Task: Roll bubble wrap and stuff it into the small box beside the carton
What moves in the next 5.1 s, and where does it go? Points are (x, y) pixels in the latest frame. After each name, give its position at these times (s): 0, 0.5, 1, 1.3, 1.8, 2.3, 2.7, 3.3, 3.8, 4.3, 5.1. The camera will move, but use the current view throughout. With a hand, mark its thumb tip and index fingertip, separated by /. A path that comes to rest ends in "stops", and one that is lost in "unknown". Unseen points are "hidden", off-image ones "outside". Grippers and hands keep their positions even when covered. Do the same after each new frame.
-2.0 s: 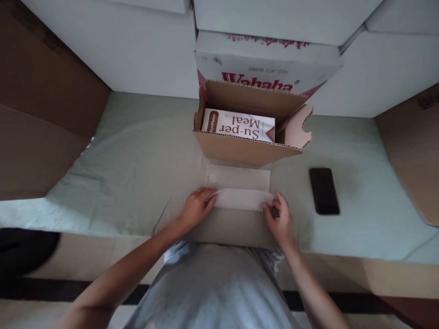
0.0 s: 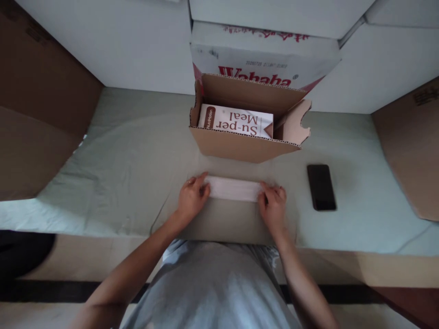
bubble wrap sheet: (234, 189) (227, 187) (228, 188) (228, 185) (227, 183) (228, 190) (225, 184) (237, 201) (320, 106) (289, 137) (281, 153)
left hand: (207, 185)/(206, 173) (231, 208)/(238, 195) (224, 217)/(231, 202) (226, 206)/(229, 195) (223, 186)/(224, 175) (222, 194)/(223, 183) (216, 179)/(214, 174) (232, 209)/(238, 181) (230, 157)/(249, 135) (235, 165)/(238, 167) (233, 178)/(238, 180)
right hand: (262, 194)/(260, 183) (256, 206)/(249, 204) (239, 216)/(231, 208) (235, 201)/(234, 187) (235, 203)/(226, 191) (235, 194)/(232, 179) (235, 191)/(229, 183) (245, 207)/(248, 186) (323, 116)/(364, 80) (290, 140)/(298, 140) (289, 158)/(288, 167)

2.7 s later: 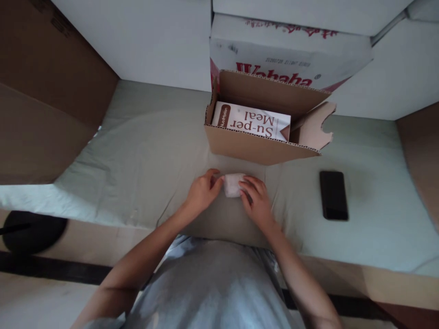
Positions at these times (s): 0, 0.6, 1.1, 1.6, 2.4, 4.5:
bubble wrap sheet: (233, 185) (246, 203) (354, 111) (308, 141) (297, 157) (293, 167)
small open brown cardboard box: (264, 124) (264, 124) (264, 124) (264, 124) (264, 124) (254, 157)
left hand: (224, 179)/(222, 174) (240, 211)/(249, 183) (246, 159)/(270, 137) (250, 167)/(252, 169) (246, 181)/(251, 183) (194, 169)/(191, 138)
right hand: (243, 193)/(238, 184) (253, 209)/(258, 189) (355, 122)/(410, 83) (310, 144)/(318, 145) (305, 163)/(303, 173) (316, 172)/(301, 175)

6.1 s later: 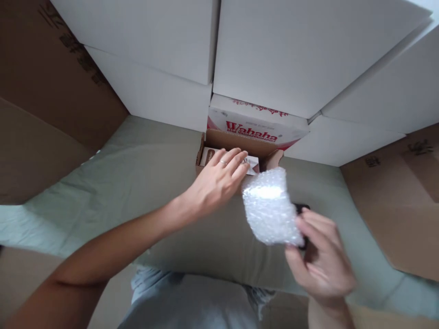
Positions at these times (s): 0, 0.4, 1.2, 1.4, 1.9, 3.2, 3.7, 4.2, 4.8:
bubble wrap sheet: (270, 208) (247, 212) (239, 231) (236, 235) (225, 225) (226, 219) stops
left hand: (237, 178)/(245, 174) (223, 221)/(223, 205) (222, 239)/(225, 228) (216, 230)/(219, 237) (212, 231)/(224, 218) (198, 225)/(202, 218) (200, 221)/(203, 207) (198, 232)/(206, 221) (201, 214)/(200, 211)
right hand: (288, 237)/(294, 219) (246, 231)/(246, 222) (242, 240)/(240, 235) (246, 237)/(243, 234) (232, 231)/(233, 214) (248, 238)/(253, 225) (245, 233)/(242, 226) (241, 243)/(243, 228) (250, 227)/(256, 213)

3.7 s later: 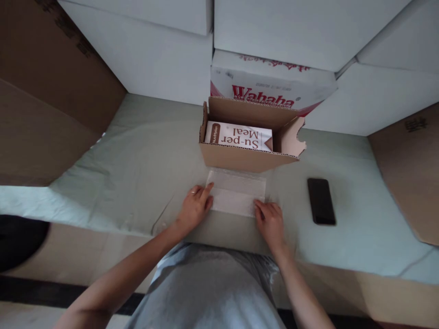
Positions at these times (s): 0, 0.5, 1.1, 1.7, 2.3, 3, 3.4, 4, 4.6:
bubble wrap sheet: (236, 194) (235, 195) (235, 195) (225, 199) (231, 209) (229, 201) (232, 203) (229, 192) (237, 214)
left hand: (211, 197)/(213, 184) (209, 207)/(217, 198) (211, 191)/(210, 188) (232, 215)/(242, 202) (225, 230)/(232, 207) (223, 209)/(228, 202) (224, 221)/(230, 202) (219, 193)/(218, 183) (231, 221)/(238, 206)
right hand: (257, 208)/(254, 202) (253, 218)/(255, 203) (262, 203)/(268, 188) (253, 215)/(248, 208) (242, 234)/(235, 230) (235, 223)/(229, 209) (242, 212)/(238, 200) (231, 202)/(231, 188) (241, 218)/(248, 194)

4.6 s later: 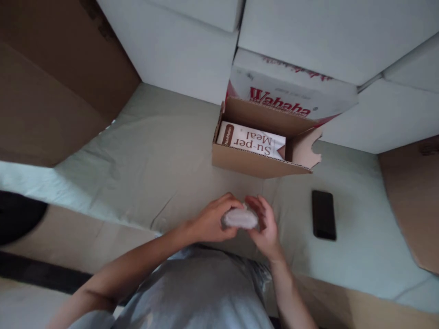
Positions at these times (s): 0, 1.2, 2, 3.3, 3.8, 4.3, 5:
bubble wrap sheet: (240, 218) (295, 166) (291, 166) (272, 170) (291, 191) (284, 172) (293, 164)
small open brown cardboard box: (263, 142) (263, 142) (263, 142) (245, 151) (255, 184) (254, 159) (265, 142)
left hand: (234, 226)/(244, 212) (247, 175)/(250, 175) (246, 180)/(250, 180) (209, 168)/(206, 143) (211, 197)/(216, 194) (216, 182)/(215, 158) (260, 171)/(260, 168)
right hand: (244, 224)/(254, 200) (311, 171)/(300, 163) (306, 167)/(295, 167) (267, 192)/(271, 175) unknown

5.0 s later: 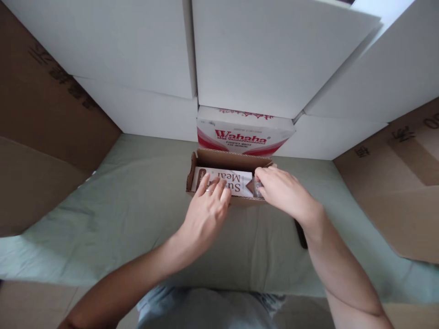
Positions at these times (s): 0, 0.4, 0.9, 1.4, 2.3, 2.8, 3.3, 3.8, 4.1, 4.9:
bubble wrap sheet: (258, 186) (259, 184) (247, 230) (240, 241) (230, 260) (228, 239) (227, 236) (226, 235) (231, 235) (229, 235)
left hand: (228, 200)/(229, 197) (225, 194)/(227, 200) (227, 188)/(240, 180) (230, 264)/(229, 231) (218, 257)/(221, 241) (205, 240)/(218, 229) (217, 234)/(213, 213) (219, 248)/(218, 223) (208, 278)/(215, 246) (206, 266)/(215, 257)
right hand: (265, 182)/(258, 184) (270, 178)/(262, 179) (278, 238)/(271, 236) (230, 245)/(227, 246) (238, 258)/(234, 253) (243, 240)/(248, 222) (235, 235)/(242, 216) (225, 244)/(229, 221) (243, 249)/(244, 229) (244, 269)/(240, 256)

